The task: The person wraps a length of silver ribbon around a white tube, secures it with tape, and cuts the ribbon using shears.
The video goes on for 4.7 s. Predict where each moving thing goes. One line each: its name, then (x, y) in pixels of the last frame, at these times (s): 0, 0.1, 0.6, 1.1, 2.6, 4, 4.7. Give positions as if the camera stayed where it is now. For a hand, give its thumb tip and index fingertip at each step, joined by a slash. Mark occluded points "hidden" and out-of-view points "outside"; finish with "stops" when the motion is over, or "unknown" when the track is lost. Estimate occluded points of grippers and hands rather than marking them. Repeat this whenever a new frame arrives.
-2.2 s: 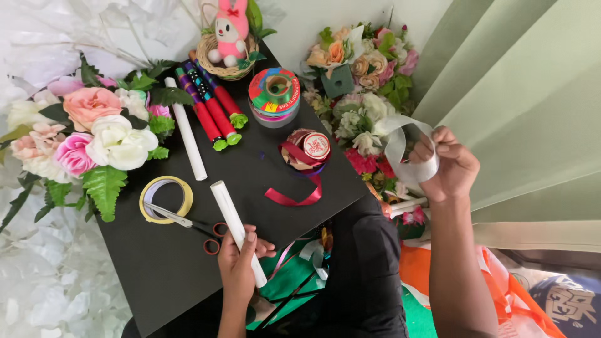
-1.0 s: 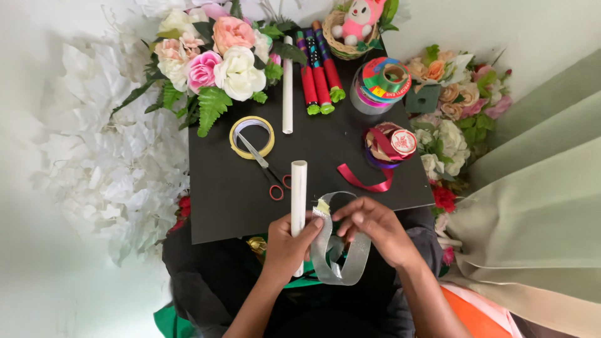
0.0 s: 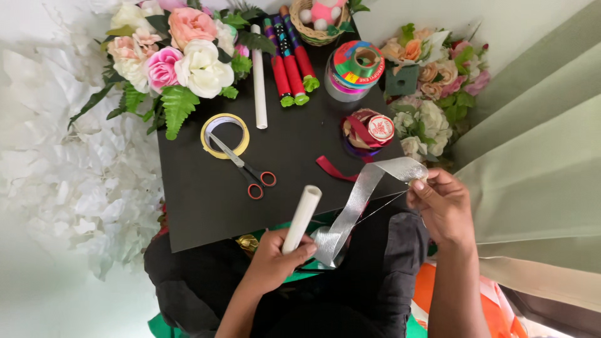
white tube: (300, 223) (314, 238) (289, 231) (307, 248) (311, 219) (251, 210) (282, 224)
silver ribbon: (357, 202) (363, 198) (354, 216) (322, 260) (324, 241) (304, 247) (293, 257)
left hand: (315, 248)/(313, 253) (320, 261)/(316, 268) (304, 246)/(304, 247) (323, 252)/(299, 280) (323, 237)/(321, 244) (272, 217)/(257, 236) (302, 249)/(304, 237)
right hand: (416, 185)/(418, 181) (417, 180)/(418, 180) (369, 226)/(367, 218) (337, 261)/(326, 252) (326, 227)/(325, 231) (493, 173)/(490, 173) (396, 222)/(394, 230)

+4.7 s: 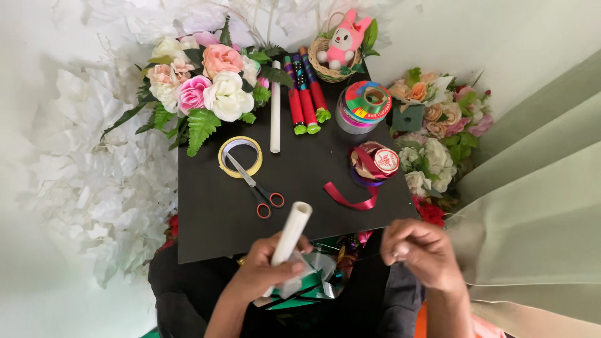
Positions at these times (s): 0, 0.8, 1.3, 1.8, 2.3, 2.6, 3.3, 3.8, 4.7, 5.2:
white tube: (287, 242) (290, 250) (290, 244) (301, 241) (302, 245) (274, 237) (256, 225) (268, 227) (309, 238) (306, 236)
silver ribbon: (296, 275) (309, 262) (314, 270) (313, 267) (319, 277) (303, 269) (281, 253) (299, 243) (313, 264) (313, 261)
left hand: (305, 268)/(307, 257) (309, 278)/(300, 275) (308, 268)/(307, 258) (316, 266)/(312, 264) (320, 268)/(315, 275) (302, 252)/(292, 262) (293, 261)/(282, 249) (297, 244)/(291, 250) (324, 253)/(319, 249) (314, 244)/(306, 254)
right hand: (396, 247)/(394, 255) (410, 203)/(410, 189) (345, 257)/(332, 220) (324, 255)/(324, 255) (350, 228)/(352, 237) (447, 200)/(441, 205) (490, 203)/(480, 214) (326, 256)/(333, 239) (320, 246)/(323, 256) (324, 242)/(323, 253)

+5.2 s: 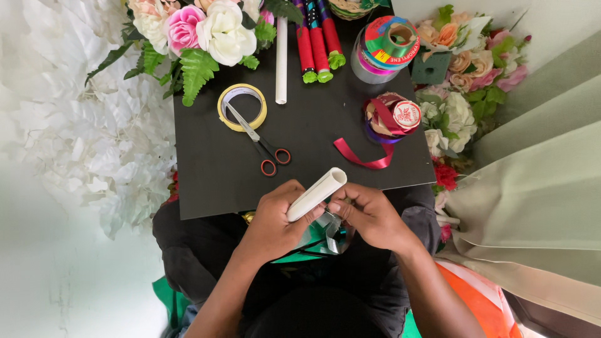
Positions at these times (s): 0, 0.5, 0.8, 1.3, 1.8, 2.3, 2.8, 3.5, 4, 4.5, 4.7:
white tube: (315, 197) (312, 198) (306, 199) (321, 215) (312, 210) (314, 211) (263, 194) (247, 188) (238, 185) stops
silver ribbon: (321, 223) (319, 224) (320, 226) (315, 237) (306, 244) (319, 241) (281, 233) (286, 228) (282, 224) stops
left hand: (323, 205)/(314, 215) (320, 200)/(316, 214) (316, 202)/(309, 211) (313, 214)/(309, 213) (317, 216)/(313, 224) (316, 217)/(304, 228) (283, 203)/(288, 210) (243, 174)/(283, 180) (232, 172)/(273, 170) (237, 173)/(271, 170) (237, 172)/(270, 171)
right hand: (333, 203)/(332, 215) (329, 209)/(326, 219) (333, 198)/(326, 213) (333, 195)/(328, 210) (345, 190)/(339, 205) (339, 191)/(334, 205) (369, 202)/(368, 213) (440, 237)/(441, 236) (440, 247)/(440, 238) (439, 248)/(441, 243) (438, 243)/(440, 239)

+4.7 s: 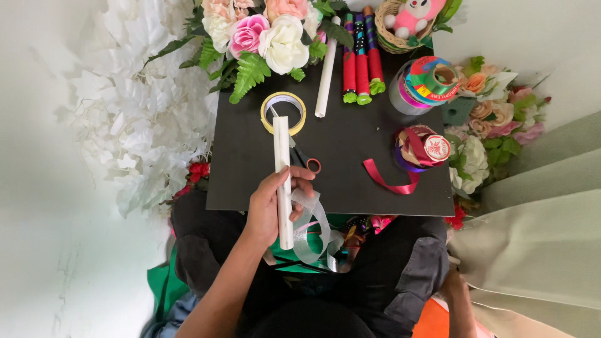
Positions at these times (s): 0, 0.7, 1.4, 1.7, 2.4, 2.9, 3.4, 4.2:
white tube: (284, 182) (274, 181) (276, 180) (278, 188) (286, 189) (267, 188) (287, 190) (262, 192)
silver ribbon: (316, 225) (306, 224) (310, 220) (315, 228) (323, 223) (301, 218) (316, 214) (305, 191)
left hand: (284, 170)/(311, 175) (274, 167)/(301, 175) (275, 169)/(301, 176) (275, 178)/(301, 186) (288, 180)/(309, 186) (268, 177)/(292, 184) (293, 175)/(312, 183) (276, 200)/(287, 183)
right hand: (441, 278)/(443, 275) (426, 269)/(429, 270) (399, 264)/(402, 267) (406, 282)/(408, 287) (383, 244)/(379, 237) (312, 232)/(313, 229) (318, 216)/(326, 195) (348, 173)/(344, 173)

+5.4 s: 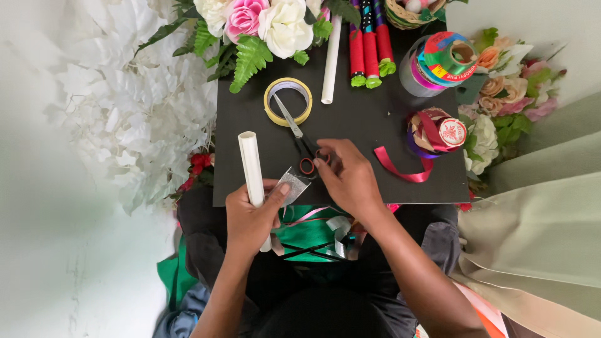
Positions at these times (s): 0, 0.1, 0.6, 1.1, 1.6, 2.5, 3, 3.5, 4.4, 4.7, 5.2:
white tube: (256, 191) (253, 191) (252, 187) (257, 184) (276, 181) (286, 182) (287, 182) (291, 184) (297, 186) stops
silver ribbon: (291, 189) (289, 188) (287, 185) (292, 184) (310, 184) (320, 186) (322, 187) (324, 191) (328, 197) stops
scissors with red and black handles: (300, 136) (299, 136) (300, 135) (310, 132) (359, 210) (357, 214) (356, 214) (357, 218) (359, 221) stops
left hand: (287, 187)/(283, 186) (285, 186)/(280, 185) (282, 184)/(279, 184) (287, 184)/(284, 183) (304, 183)/(301, 184) (315, 187)/(311, 187) (317, 187)/(312, 187) (320, 186)/(318, 184) (325, 191)/(323, 187) stops
right hand: (318, 162)/(320, 144) (313, 164)/(316, 141) (309, 163)/(315, 140) (319, 168)/(323, 149) (363, 245)/(355, 218) (361, 249)/(354, 224) (362, 246)/(355, 225) (360, 249)/(354, 227) (364, 252)/(357, 232) (368, 253)/(359, 233) (371, 254)/(360, 234)

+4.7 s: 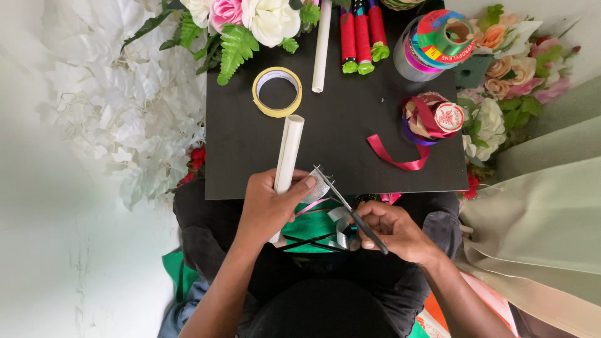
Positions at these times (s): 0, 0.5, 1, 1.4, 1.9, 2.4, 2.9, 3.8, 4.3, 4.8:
white tube: (284, 177) (283, 176) (284, 177) (279, 175) (281, 175) (281, 175) (282, 176) (281, 177) (272, 174) (293, 185)
silver ribbon: (316, 188) (317, 185) (318, 187) (314, 181) (315, 182) (316, 182) (316, 183) (316, 184) (307, 179) (328, 192)
scissors with red and black handles: (351, 211) (353, 211) (353, 213) (355, 214) (354, 214) (360, 215) (358, 217) (360, 216) stops
left hand: (312, 182)/(312, 178) (312, 180)/(310, 177) (313, 181)/(310, 178) (309, 176)/(307, 173) (310, 177)/(308, 175) (311, 177)/(309, 176) (311, 178)/(308, 177) (310, 179)/(308, 177) (303, 174)/(303, 172) (323, 187)/(321, 185)
right hand: (359, 244)/(350, 224) (361, 245)/(352, 225) (364, 246)/(355, 226) (367, 247)/(356, 228) (363, 246)/(355, 227) (372, 247)/(360, 229) (369, 247)/(359, 231) (374, 249)/(360, 232) (384, 253)/(369, 236) (377, 249)/(363, 232)

